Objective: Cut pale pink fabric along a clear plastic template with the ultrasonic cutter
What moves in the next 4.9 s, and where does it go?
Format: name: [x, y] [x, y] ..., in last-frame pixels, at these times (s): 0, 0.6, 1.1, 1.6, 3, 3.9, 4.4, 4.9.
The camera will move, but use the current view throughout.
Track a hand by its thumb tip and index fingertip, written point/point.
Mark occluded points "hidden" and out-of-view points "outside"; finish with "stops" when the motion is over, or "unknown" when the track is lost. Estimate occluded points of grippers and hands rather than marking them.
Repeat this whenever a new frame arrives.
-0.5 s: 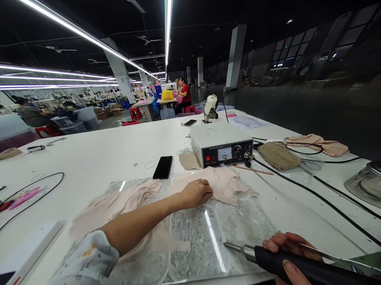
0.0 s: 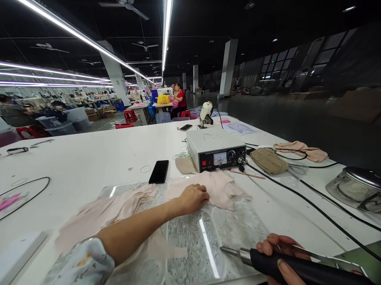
black handheld ultrasonic cutter: hidden outside [311, 271] [312, 269] [310, 264] [308, 263] [306, 261] [303, 258]
pale pink fabric piece: [161, 241] [183, 237] [183, 241] stops
left hand: [206, 199]/[206, 203] [188, 244]/[187, 250] [206, 236]/[211, 238] [211, 241]/[220, 247] [210, 243]/[218, 246] stops

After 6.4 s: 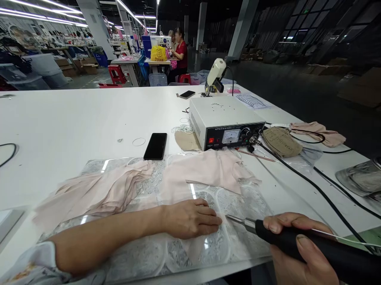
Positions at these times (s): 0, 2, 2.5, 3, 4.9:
black handheld ultrasonic cutter: [310, 245] [350, 283] outside hidden outside
pale pink fabric piece: [182, 226] [173, 221] [175, 216] [169, 223] [168, 223]
left hand: [212, 231]/[216, 231] [212, 232]/[218, 227] [217, 234]/[224, 227] [224, 248]/[231, 228] [226, 250]/[233, 232]
right hand: [299, 235]/[299, 230] [326, 259]/[326, 253] [332, 275]/[334, 268] unknown

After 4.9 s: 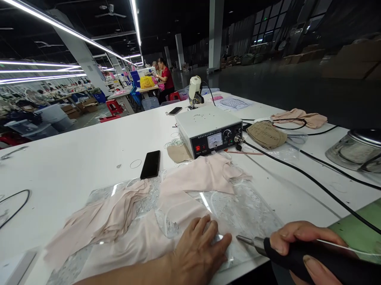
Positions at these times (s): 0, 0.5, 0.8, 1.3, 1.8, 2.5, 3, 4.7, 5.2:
black handheld ultrasonic cutter: [318, 261] [307, 254] [301, 250] [293, 244] [280, 239] [267, 230] [264, 226] [299, 254] [330, 253]
pale pink fabric piece: [167, 237] [168, 239] [169, 243] [169, 244] [168, 243] [169, 243] [170, 243] [179, 241] [180, 235]
left hand: [227, 255]/[231, 234] [227, 254]/[230, 235] [228, 259]/[228, 238] [226, 257]/[229, 237] [226, 256]/[227, 236] [227, 257]/[227, 236] [228, 256]/[225, 236] [208, 221]/[210, 219] [201, 208]/[202, 203]

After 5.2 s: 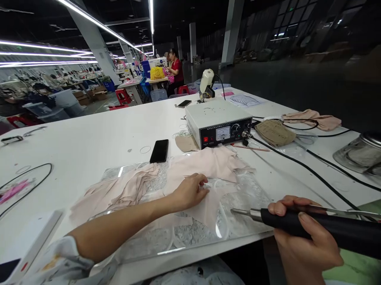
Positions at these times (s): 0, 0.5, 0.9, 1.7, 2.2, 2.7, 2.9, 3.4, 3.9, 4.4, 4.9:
black handheld ultrasonic cutter: [318, 228] [330, 246] [367, 263] [358, 267] [346, 266] [329, 260] [325, 260] [325, 261] [319, 258] [314, 256] [311, 253]
pale pink fabric piece: [185, 211] [180, 205] [186, 207] [184, 209] stops
left hand: [205, 190]/[206, 187] [216, 208]/[214, 208] [221, 211]/[228, 209] [223, 214]/[223, 220] [218, 215]/[220, 218] [221, 219]/[221, 219] [221, 221]/[221, 219] [223, 221]/[217, 219] [222, 220]/[221, 218] stops
right hand: [302, 216]/[299, 206] [322, 232]/[318, 226] [326, 240]/[317, 224] [317, 241]/[309, 224] [316, 242]/[307, 227] [318, 244]/[309, 229] [313, 241]/[308, 229] [314, 244]/[306, 230] [318, 246]/[314, 235] [315, 244]/[313, 235] unknown

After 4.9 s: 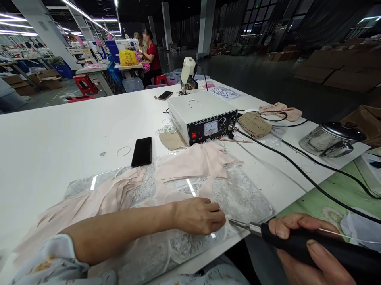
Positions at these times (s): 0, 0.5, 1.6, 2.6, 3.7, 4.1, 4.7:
black handheld ultrasonic cutter: [314, 248] [313, 247] [342, 260] [356, 274] [331, 251] [322, 246] [316, 237]
pale pink fabric piece: [177, 219] [177, 219] [176, 215] [175, 210] [172, 210] stops
left hand: [220, 222]/[218, 219] [221, 221]/[218, 219] [221, 223]/[221, 219] [218, 225]/[225, 220] [214, 224]/[223, 217] stops

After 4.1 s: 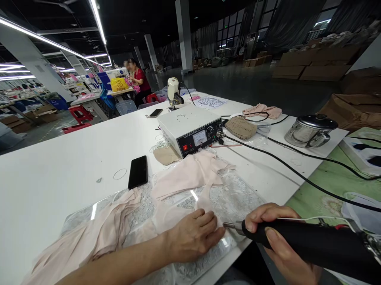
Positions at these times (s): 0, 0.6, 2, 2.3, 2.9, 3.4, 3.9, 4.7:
black handheld ultrasonic cutter: [307, 241] [300, 233] [297, 230] [279, 216] [271, 206] [296, 213] [282, 195] [271, 191]
pale pink fabric piece: [173, 230] [173, 227] [172, 222] [171, 225] [170, 225] [176, 248] [185, 247] [186, 243]
left hand: [215, 238]/[224, 228] [213, 236]/[222, 228] [208, 226]/[215, 219] [209, 229]/[215, 221] [209, 230]/[215, 221] [214, 245]/[221, 232] [209, 231]/[215, 221] [209, 231]/[215, 223]
right hand: [265, 221]/[267, 223] [262, 215]/[262, 213] [260, 213]/[259, 214] [250, 203]/[251, 202] [238, 196]/[241, 197] [263, 200]/[265, 195] [246, 185]/[246, 183] [243, 185]/[242, 181]

